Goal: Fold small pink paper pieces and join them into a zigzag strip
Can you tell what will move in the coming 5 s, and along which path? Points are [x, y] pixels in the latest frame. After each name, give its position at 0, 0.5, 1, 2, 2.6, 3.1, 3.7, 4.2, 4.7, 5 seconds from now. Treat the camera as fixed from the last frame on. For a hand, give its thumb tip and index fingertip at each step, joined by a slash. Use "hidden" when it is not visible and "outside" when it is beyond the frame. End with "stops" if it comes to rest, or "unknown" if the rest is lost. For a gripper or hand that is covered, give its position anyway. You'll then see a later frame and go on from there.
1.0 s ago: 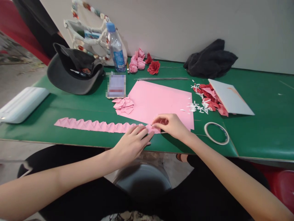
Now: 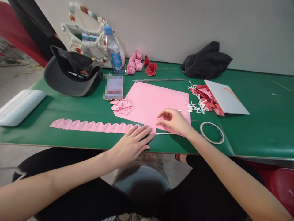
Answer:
pink zigzag paper strip: [103, 128] [103, 128] [103, 128] [103, 128] [103, 128] [95, 126] [95, 127] [97, 126] stops
small folded pink paper piece: [160, 123] [159, 130] [159, 131] [159, 131] [155, 131] [149, 131] stops
small folded pink paper piece: hidden hidden hidden hidden [124, 104] [139, 107] [156, 114] [165, 116] [160, 128] [157, 131]
thin white tape roll: [212, 133] [212, 133] [212, 133] [212, 133] [212, 133] [203, 134] [205, 133] stops
left hand: [148, 146]/[155, 135] [147, 145]/[155, 135] [149, 146]/[157, 135] [149, 145]/[158, 134] [146, 149]/[153, 136] [142, 147]/[148, 136] [144, 144]/[151, 136] [146, 143]/[153, 135] stops
right hand: [158, 122]/[158, 118] [155, 126]/[157, 125] [155, 127]/[155, 127] [157, 128]/[158, 129] [122, 101]/[124, 100] [138, 104]/[135, 102] [158, 107]/[156, 106] [168, 111]/[167, 108] [156, 125]/[157, 124] [154, 128]/[156, 128]

